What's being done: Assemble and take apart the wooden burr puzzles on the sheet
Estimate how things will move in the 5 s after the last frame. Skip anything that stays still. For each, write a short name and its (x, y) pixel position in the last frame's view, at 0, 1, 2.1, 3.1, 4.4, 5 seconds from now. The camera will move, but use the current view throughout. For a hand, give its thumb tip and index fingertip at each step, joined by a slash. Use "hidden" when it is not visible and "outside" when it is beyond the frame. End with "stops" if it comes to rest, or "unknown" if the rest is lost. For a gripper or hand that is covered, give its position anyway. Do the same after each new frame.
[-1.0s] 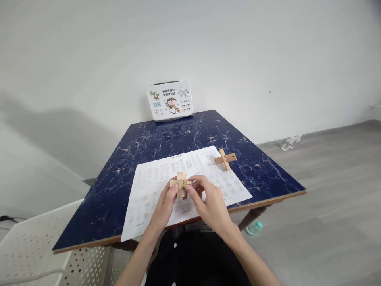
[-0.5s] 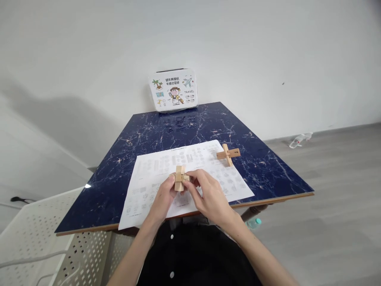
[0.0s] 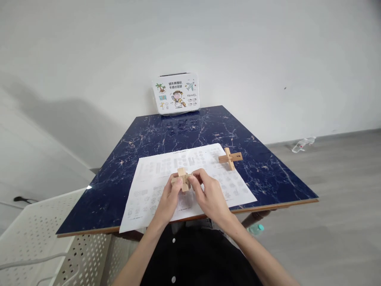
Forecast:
light wooden burr puzzle: (182, 180) (175, 180) (170, 186) (175, 192) (173, 176) (175, 173)
left hand: (181, 175)/(187, 178) (167, 175)/(185, 179) (160, 177)/(173, 188) (169, 186)/(180, 180) (183, 185)/(180, 181) (184, 177)/(177, 167)
right hand: (190, 177)/(191, 183) (173, 204)/(179, 164) (162, 201)/(166, 173) (172, 210)/(174, 176) (180, 187)/(167, 174) (184, 179)/(174, 172)

